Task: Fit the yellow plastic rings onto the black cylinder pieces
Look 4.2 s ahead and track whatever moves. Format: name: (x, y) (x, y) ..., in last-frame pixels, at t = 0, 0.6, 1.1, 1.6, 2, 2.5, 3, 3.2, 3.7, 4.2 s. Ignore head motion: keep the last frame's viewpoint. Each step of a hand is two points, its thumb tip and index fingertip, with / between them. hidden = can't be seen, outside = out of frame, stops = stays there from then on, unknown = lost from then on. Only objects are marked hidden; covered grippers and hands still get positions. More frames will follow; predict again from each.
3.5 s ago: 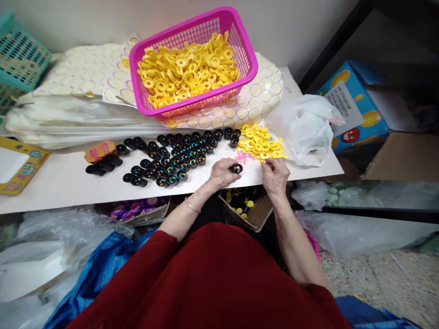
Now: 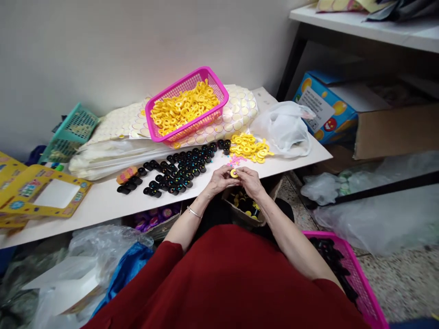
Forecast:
black cylinder piece: (231, 175) (237, 196) hidden hidden hidden (235, 212) (234, 208) (238, 211) hidden hidden
yellow plastic ring: (234, 173) (240, 194) (249, 210) (254, 214) (247, 220) (241, 211) (240, 207) (243, 211) hidden hidden
left hand: (241, 182)/(236, 173) (245, 202)/(242, 191) (255, 213)/(247, 206) (261, 221)/(253, 212) (253, 228)/(249, 224) (246, 218)/(245, 207) (245, 215)/(244, 205) (252, 217)/(246, 208) (219, 187)/(219, 183) (205, 169)/(203, 167)
right hand: (236, 171)/(236, 172) (252, 187)/(244, 184) (245, 200)/(241, 200) (252, 213)/(247, 204) (243, 227)/(239, 213) (238, 215)/(236, 201) (237, 213)/(234, 202) (237, 207)/(237, 205) (244, 198)/(243, 194) (241, 200)/(240, 193)

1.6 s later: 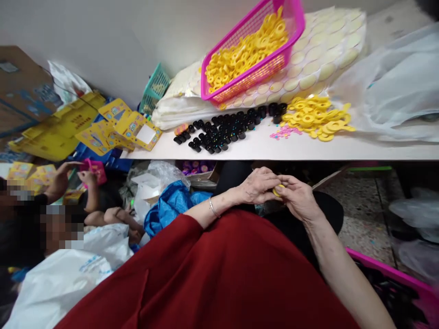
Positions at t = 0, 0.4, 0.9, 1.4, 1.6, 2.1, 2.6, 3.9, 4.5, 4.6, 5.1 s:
yellow plastic ring: (279, 191) (268, 195) (265, 184) (265, 180) (268, 185) hidden hidden hidden hidden hidden hidden
black cylinder piece: hidden hidden hidden hidden hidden hidden hidden (257, 132) (265, 142) (267, 143) (272, 145)
left hand: (284, 200)/(280, 190) (271, 203)/(271, 200) (267, 191)/(273, 183) (268, 188)/(273, 181) (276, 194)/(274, 185) (251, 154)/(252, 150) (242, 134)/(242, 131) (256, 136)/(258, 130) (266, 146)/(268, 137) (269, 148)/(271, 139) (273, 151)/(275, 139)
right hand: (275, 187)/(275, 179) (260, 198)/(262, 186) (259, 186)/(264, 174) (258, 183)/(261, 173) (262, 178)/(264, 178) (279, 176)/(280, 173) (275, 177)/(278, 171) (285, 137)/(284, 139) (290, 142)/(287, 143) stops

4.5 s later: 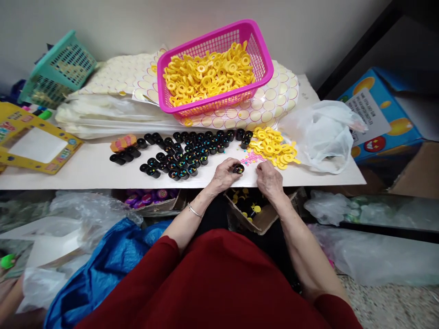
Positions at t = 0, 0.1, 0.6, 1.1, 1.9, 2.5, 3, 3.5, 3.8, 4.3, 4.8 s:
black cylinder piece: (238, 169) (240, 170) (243, 171) (244, 170) (248, 170) (248, 171) (247, 172) (244, 171) (250, 172) stops
left hand: (239, 173)/(241, 164) (242, 175)/(244, 166) (246, 177)/(246, 165) (246, 177)/(246, 166) (251, 176)/(251, 165) (253, 177)/(250, 166) (252, 177)/(251, 170) (249, 174)/(251, 171) (254, 176)/(252, 170) stops
right hand: (258, 168)/(254, 168) (259, 172)/(255, 172) (259, 169)/(256, 172) (257, 170)/(256, 172) (263, 166)/(261, 169) (263, 166)/(258, 168) (252, 168)/(248, 172) (250, 169)/(245, 173) (255, 167)/(252, 166) (283, 157)/(287, 157) (282, 158)/(288, 156)

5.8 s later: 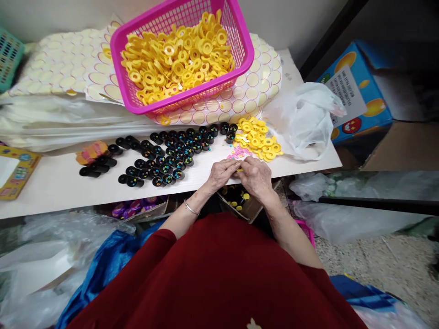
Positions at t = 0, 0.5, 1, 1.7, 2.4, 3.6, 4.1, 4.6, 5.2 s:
yellow plastic ring: (239, 170) (240, 169) (243, 168) (247, 181) (251, 189) hidden hidden hidden hidden
black cylinder piece: hidden hidden hidden hidden hidden (214, 146) (229, 163) stops
left hand: (238, 166)/(241, 164) (240, 163)/(241, 166) (242, 163)/(242, 163) (247, 183)/(248, 184) (249, 191)/(250, 193) (216, 150)/(216, 146) (233, 169)/(232, 158) (234, 168)/(235, 164) (233, 168)/(235, 164)
right hand: (239, 170)/(237, 167) (236, 168)/(235, 165) (241, 167)/(247, 154) (248, 185)/(253, 183) (244, 193)/(245, 178) (245, 187)/(244, 189) (244, 155)/(241, 158) (234, 161)/(231, 165) (233, 162)/(229, 165)

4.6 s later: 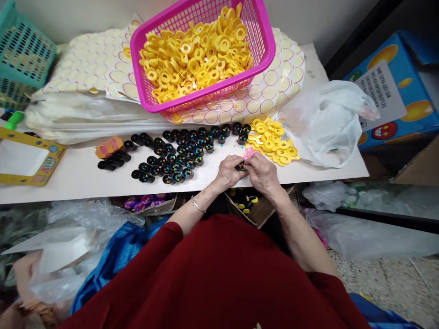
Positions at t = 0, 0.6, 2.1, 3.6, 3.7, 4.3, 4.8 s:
yellow plastic ring: hidden hidden hidden hidden hidden (238, 178) (247, 166)
left hand: (244, 170)/(246, 166) (243, 170)/(245, 166) (246, 172)/(246, 163) (246, 172)/(246, 164) (247, 173)/(247, 164) (246, 171)/(241, 173) (247, 160)/(244, 160)
right hand: (245, 163)/(242, 167) (244, 164)/(239, 167) (262, 160)/(257, 160) (262, 145)/(267, 145) (262, 144)/(268, 142) (243, 177)/(242, 174) (242, 169)/(244, 162)

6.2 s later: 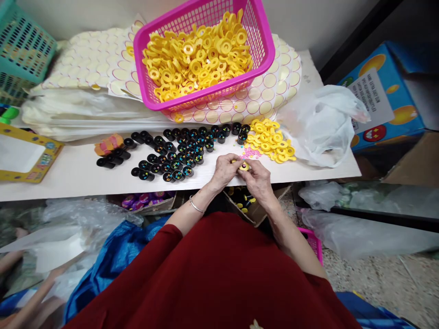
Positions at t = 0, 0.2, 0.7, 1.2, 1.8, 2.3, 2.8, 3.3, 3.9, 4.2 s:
black cylinder piece: (241, 170) (241, 169) (242, 171) (253, 190) (269, 219) (271, 237) (268, 230) (264, 225) hidden hidden
yellow plastic ring: (244, 166) (244, 165) (244, 169) (243, 162) (278, 219) (279, 239) (273, 231) (269, 224) (258, 214) (246, 204)
left hand: (244, 160)/(242, 163) (244, 160)/(244, 162) (246, 161)/(244, 164) (249, 161)/(243, 163) (279, 236)/(284, 216) (282, 255)/(285, 238) (273, 242)/(277, 231) (268, 231)/(273, 225) (258, 222)/(260, 217) (243, 154)/(242, 151)
right hand: (241, 169)/(240, 162) (240, 168)/(240, 160) (246, 159)/(243, 163) (248, 160)/(247, 162) (288, 206)/(279, 208) (283, 246)/(276, 226) (275, 239)/(270, 220) (269, 228)/(264, 212) (255, 220)/(251, 204) (242, 206)/(244, 202)

